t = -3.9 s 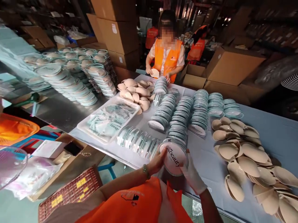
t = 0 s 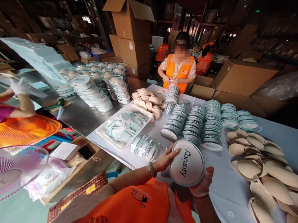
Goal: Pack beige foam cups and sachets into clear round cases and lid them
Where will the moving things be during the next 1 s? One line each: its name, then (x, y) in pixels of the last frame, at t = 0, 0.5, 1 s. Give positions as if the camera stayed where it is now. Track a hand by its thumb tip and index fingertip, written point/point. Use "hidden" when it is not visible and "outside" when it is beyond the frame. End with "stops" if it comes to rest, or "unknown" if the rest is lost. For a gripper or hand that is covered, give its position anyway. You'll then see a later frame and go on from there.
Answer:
clear round case with lid: (187, 163) (201, 171) (219, 160)
left hand: (178, 149)/(181, 143) (192, 158)/(187, 146) (195, 167)/(190, 163)

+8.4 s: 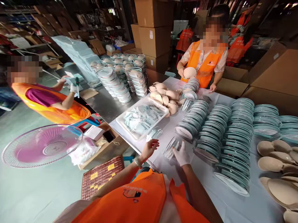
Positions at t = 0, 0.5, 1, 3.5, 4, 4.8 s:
clear round case with lid: (175, 151) (173, 150) (181, 153) hidden hidden hidden
clear round case with lid: hidden hidden hidden (181, 144) (179, 140) (177, 135)
left hand: (161, 143)/(159, 142) (172, 132)/(178, 137) (176, 138)/(180, 132) (194, 147)/(196, 150) unknown

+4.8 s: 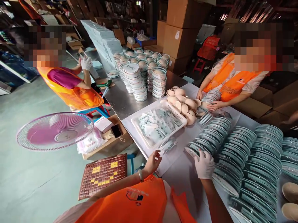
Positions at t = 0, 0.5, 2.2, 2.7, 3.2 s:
clear round case with lid: (167, 147) (172, 155) hidden hidden hidden
left hand: (164, 159)/(163, 154) (166, 149)/(165, 143) unknown
right hand: (193, 153)/(195, 149) (180, 159)/(182, 155) unknown

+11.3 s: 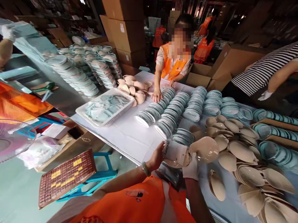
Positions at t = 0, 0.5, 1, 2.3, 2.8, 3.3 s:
row of clear round cases: (179, 144) (179, 144) (180, 157) (177, 152) stops
pair of beige foam cups: hidden hidden hidden hidden (203, 143) (185, 175)
white and teal sachet: hidden hidden hidden (102, 108) (170, 138) hidden
left hand: (167, 141)/(172, 146) (185, 162)/(177, 144) (189, 138)/(183, 131) (108, 103)/(103, 105) (157, 130)/(156, 133) (183, 161)/(183, 157)

